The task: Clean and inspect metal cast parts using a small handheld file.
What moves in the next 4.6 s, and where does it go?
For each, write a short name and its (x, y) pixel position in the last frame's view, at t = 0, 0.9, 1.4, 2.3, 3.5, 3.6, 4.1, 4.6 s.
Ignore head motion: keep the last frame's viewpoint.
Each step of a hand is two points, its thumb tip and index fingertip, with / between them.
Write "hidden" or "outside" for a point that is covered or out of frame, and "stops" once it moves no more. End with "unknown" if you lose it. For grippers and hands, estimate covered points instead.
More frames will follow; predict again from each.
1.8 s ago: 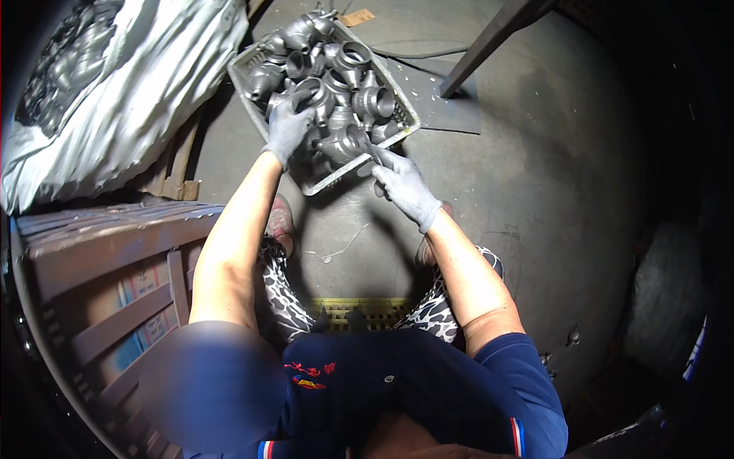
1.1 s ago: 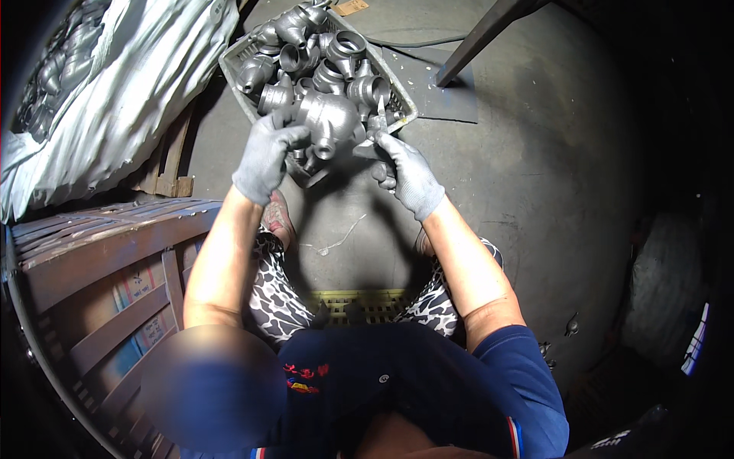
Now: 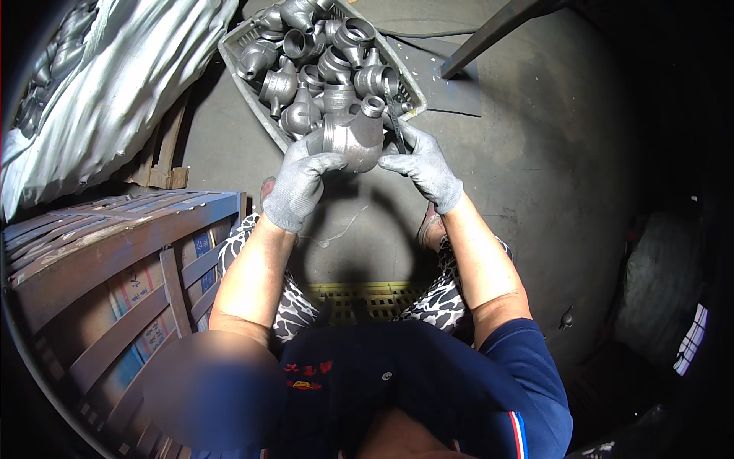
silver cast metal fitting: (353, 137) (369, 130) (355, 128) (351, 124) (312, 127) (295, 117) (314, 107) (312, 107)
small flat metal file: (397, 130) hidden hidden hidden hidden hidden (362, 128) (370, 120)
left hand: (344, 155)/(353, 131) (375, 155)/(368, 146) (360, 133)/(357, 141) (343, 145)/(352, 118) (301, 130)/(310, 113) (298, 145)/(293, 120) (309, 144)/(305, 115) (298, 130)/(306, 97)
right hand: (380, 164)/(378, 116) (405, 127)/(385, 140) (390, 123)/(370, 138) (365, 152)/(351, 119) (352, 143)/(352, 110) (344, 140)/(342, 114) (351, 155)/(341, 148) (353, 145)/(346, 132)

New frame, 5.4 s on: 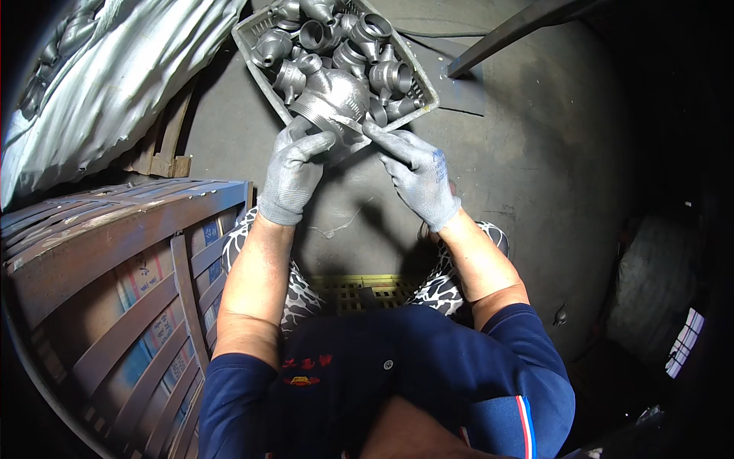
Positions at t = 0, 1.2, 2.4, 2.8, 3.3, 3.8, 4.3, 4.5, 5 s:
small flat metal file: (358, 127) (362, 132) (369, 128) (381, 128) (376, 127) (379, 119) (370, 129) (367, 126) (360, 132)
right hand: (385, 156)/(370, 127) (391, 159)/(373, 135) (395, 153)/(378, 131) (399, 154)/(387, 129) (397, 151)/(385, 123) (401, 145)/(390, 118) (386, 152)/(379, 127) (386, 153)/(377, 125) (384, 154)/(371, 131)

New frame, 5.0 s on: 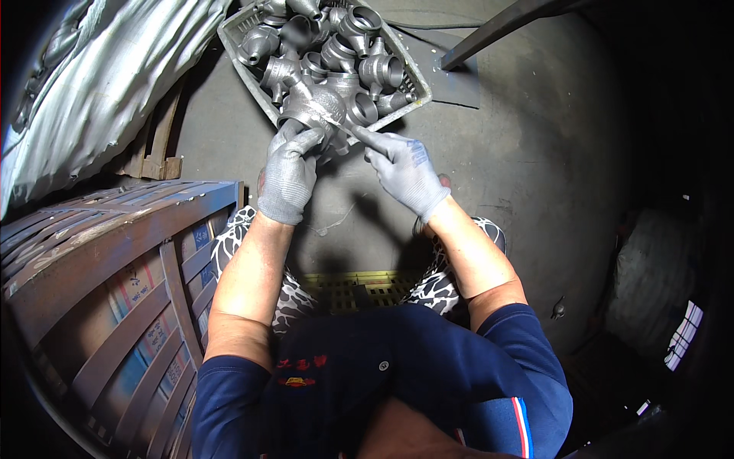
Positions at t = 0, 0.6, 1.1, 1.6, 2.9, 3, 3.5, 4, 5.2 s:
silver cast metal fitting: (314, 112) (319, 110) (319, 108) (327, 108) (329, 112) (330, 116) (349, 128) (364, 138) (376, 150)
small flat metal file: (346, 130) (353, 124) (351, 128) (353, 141) (365, 132) (374, 127) (399, 106) (414, 97) (428, 96)
left hand: (317, 134)/(326, 113) (320, 133)/(329, 114) (326, 135)/(336, 115) (329, 136)/(337, 116) (328, 136)/(337, 118) (334, 136)/(340, 117) (348, 141)/(347, 127) (366, 146)/(363, 138) (369, 144)/(370, 147)
right hand: (372, 152)/(358, 128) (375, 152)/(362, 127) (377, 152)/(363, 130) (374, 154)/(362, 143) (381, 147)/(368, 135) (388, 141)/(375, 127) (402, 128)/(389, 114) (397, 117)/(392, 105) (395, 118)/(397, 109)

